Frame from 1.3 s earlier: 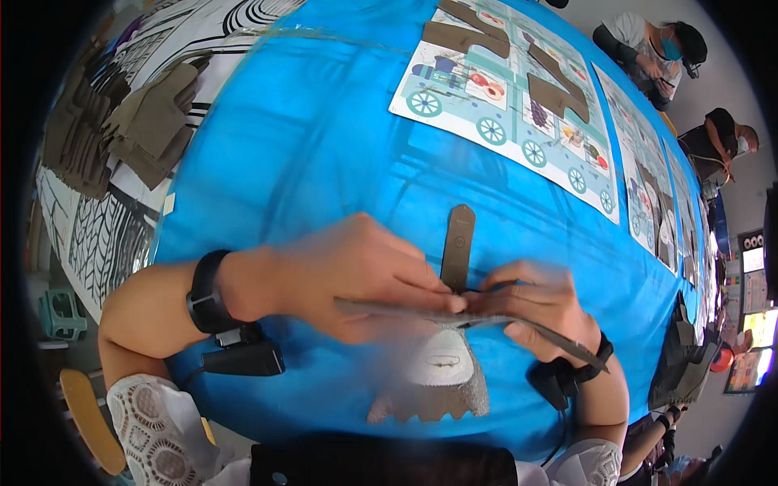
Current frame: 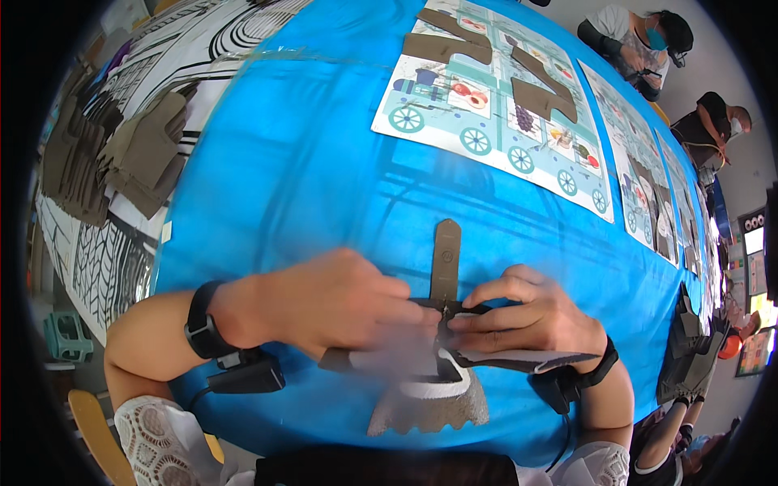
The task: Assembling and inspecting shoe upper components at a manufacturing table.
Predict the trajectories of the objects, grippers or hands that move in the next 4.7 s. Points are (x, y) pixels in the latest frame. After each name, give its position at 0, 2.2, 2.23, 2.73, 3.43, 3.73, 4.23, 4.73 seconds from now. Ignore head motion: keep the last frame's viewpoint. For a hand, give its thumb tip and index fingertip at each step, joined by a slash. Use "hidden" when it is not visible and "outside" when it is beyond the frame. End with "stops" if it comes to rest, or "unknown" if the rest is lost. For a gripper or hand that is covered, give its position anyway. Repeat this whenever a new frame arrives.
brown leather shoe upper with strap: (445, 343) (675, 148) (672, 149) (698, 171) (725, 218) (729, 226) (729, 237) (728, 240)
left hand: (390, 339)/(428, 332) (643, 106)/(641, 52) (633, 64)/(628, 34) (703, 195)/(669, 142) (717, 176)/(688, 132) (742, 169)/(681, 131) (744, 183)/(691, 146) (733, 174)/(684, 142)
right hand: (488, 352)/(463, 345) (711, 116)/(650, 61) (712, 116)/(650, 61) (718, 118)/(661, 75) unknown

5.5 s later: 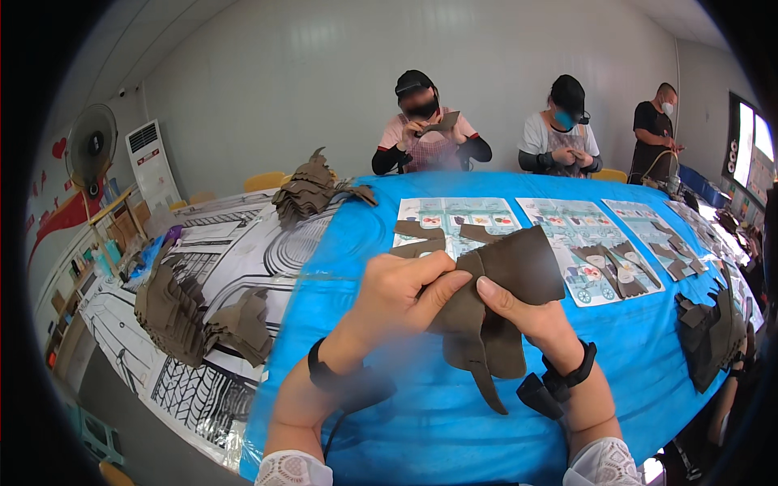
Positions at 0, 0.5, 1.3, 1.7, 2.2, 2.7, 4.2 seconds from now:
brown leather shoe upper with strap: (486, 306) (482, 283) (493, 299) (483, 292) (481, 294) (481, 293) (460, 265)
left hand: (465, 277)/(447, 279) (466, 272)/(454, 265) (478, 308)/(466, 287) (468, 301)/(453, 289) (465, 300)/(461, 279) (465, 293)/(457, 274) (464, 287)/(461, 259)
right hand: (477, 286)/(477, 270) (470, 286)/(468, 266) (498, 273)/(487, 262) (493, 270)/(488, 275) (488, 267)/(487, 281) (493, 260)/(481, 274) (483, 274)/(496, 277)

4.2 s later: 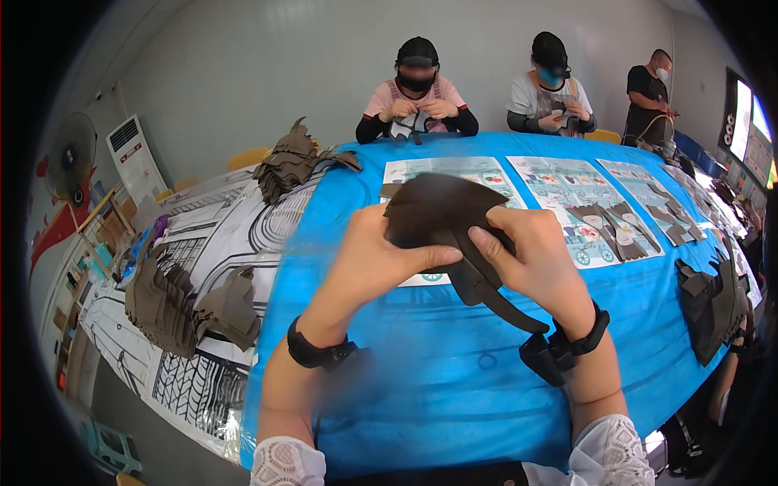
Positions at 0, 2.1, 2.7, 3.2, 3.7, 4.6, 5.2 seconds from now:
brown leather shoe upper with strap: (450, 226) (448, 242) (430, 224) (449, 259) (438, 236) (474, 207) (386, 214)
left hand: (455, 250)/(451, 219) (431, 214)/(414, 208) (411, 191)/(399, 206) (450, 231)/(443, 221) (429, 206)/(411, 196) (419, 190)/(442, 205) (374, 167)/(372, 159)
right hand: (476, 234)/(491, 238) (452, 261)/(477, 255) (462, 256)/(463, 246) (450, 255)/(448, 223) (455, 257)/(464, 245) (500, 199)/(482, 186) (494, 287)/(464, 240)

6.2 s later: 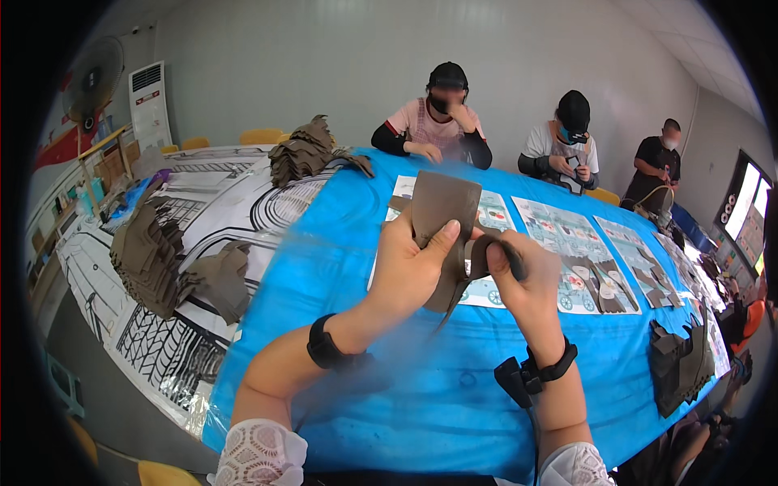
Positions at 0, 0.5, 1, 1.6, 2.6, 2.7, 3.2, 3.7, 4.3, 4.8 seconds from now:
brown leather shoe upper with strap: (455, 253) (451, 267) (457, 251) (467, 253) (470, 260) (472, 263) (471, 262) (462, 264) (487, 250) (485, 252)
left hand: (461, 220)/(468, 212) (460, 213)/(468, 214) (460, 217)/(470, 219) (464, 228)/(466, 230) (474, 238)/(472, 234) (476, 238)/(471, 232) (470, 231)/(467, 225) (464, 220)/(459, 228) (476, 247)/(469, 258) (473, 237)/(461, 271)
right hand: (485, 251)/(492, 253) (506, 243)/(488, 251) (494, 238)/(489, 250) (490, 238)/(492, 245) (489, 238)/(494, 245) (487, 241)/(491, 245) (471, 270)/(484, 252) (470, 266)/(479, 245) (495, 251)/(509, 229) (489, 262)/(506, 250)

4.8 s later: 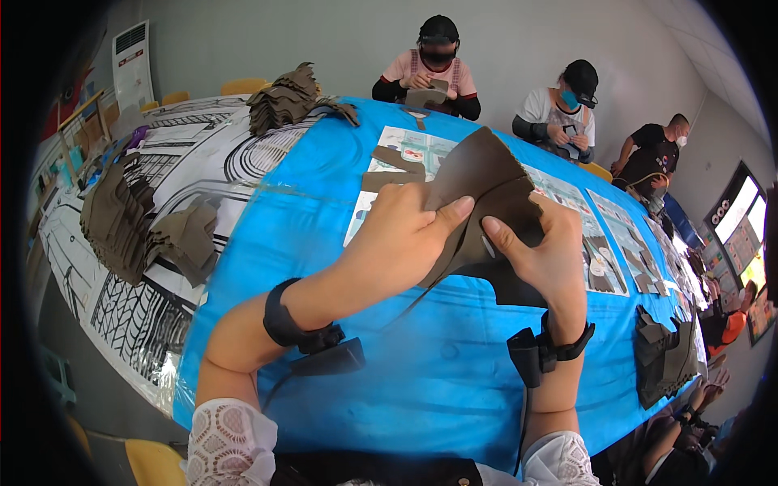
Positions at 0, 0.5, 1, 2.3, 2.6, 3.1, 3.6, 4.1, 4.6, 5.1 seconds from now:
brown leather shoe upper with strap: (480, 211) (483, 213) (481, 213) (487, 221) (490, 242) (481, 229) (485, 230) (462, 271) (468, 282) (469, 280)
left hand: (469, 193)/(451, 231) (466, 198)/(436, 227) (489, 242)/(455, 219) (475, 235)/(486, 210) (478, 235)/(488, 207) (469, 222)/(446, 210) (477, 248)/(460, 224) (460, 300)/(465, 275) (461, 296)/(464, 268) (457, 300)/(463, 274)
right hand: (484, 223)/(504, 212) (493, 219)/(513, 209) (496, 220)/(518, 216) (502, 211)/(507, 198) (500, 219)/(505, 202) (484, 221)/(491, 212) (501, 198)/(508, 191) (643, 369)/(640, 285) (643, 432)/(648, 358) (632, 465)/(643, 434)

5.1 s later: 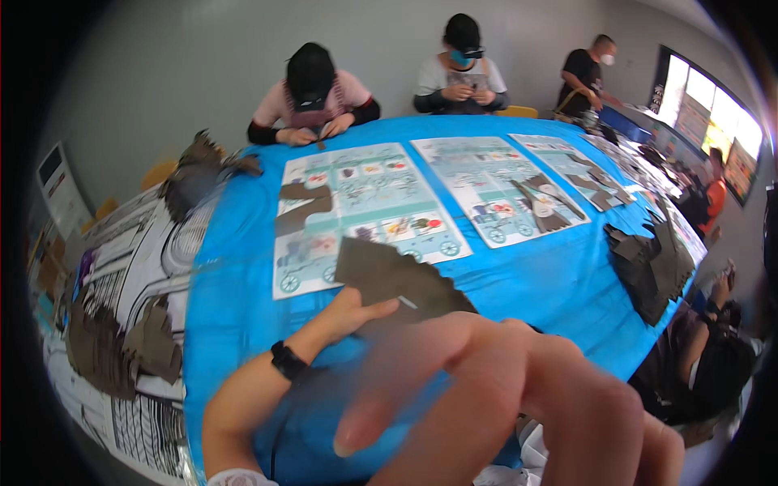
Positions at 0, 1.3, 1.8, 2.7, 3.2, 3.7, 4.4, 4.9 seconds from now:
brown leather shoe upper with strap: (399, 282) (387, 301) (394, 297) (308, 225) (293, 235) (302, 235) (307, 237) (314, 251)
left hand: (392, 308)/(394, 278) (348, 311)/(349, 292) (375, 308)/(373, 283) (309, 228)/(306, 214) (305, 230)/(298, 221) (321, 240)/(320, 224) (337, 251)/(333, 227) (334, 251)/(332, 233)
right hand: outside (618, 417)/outside unknown

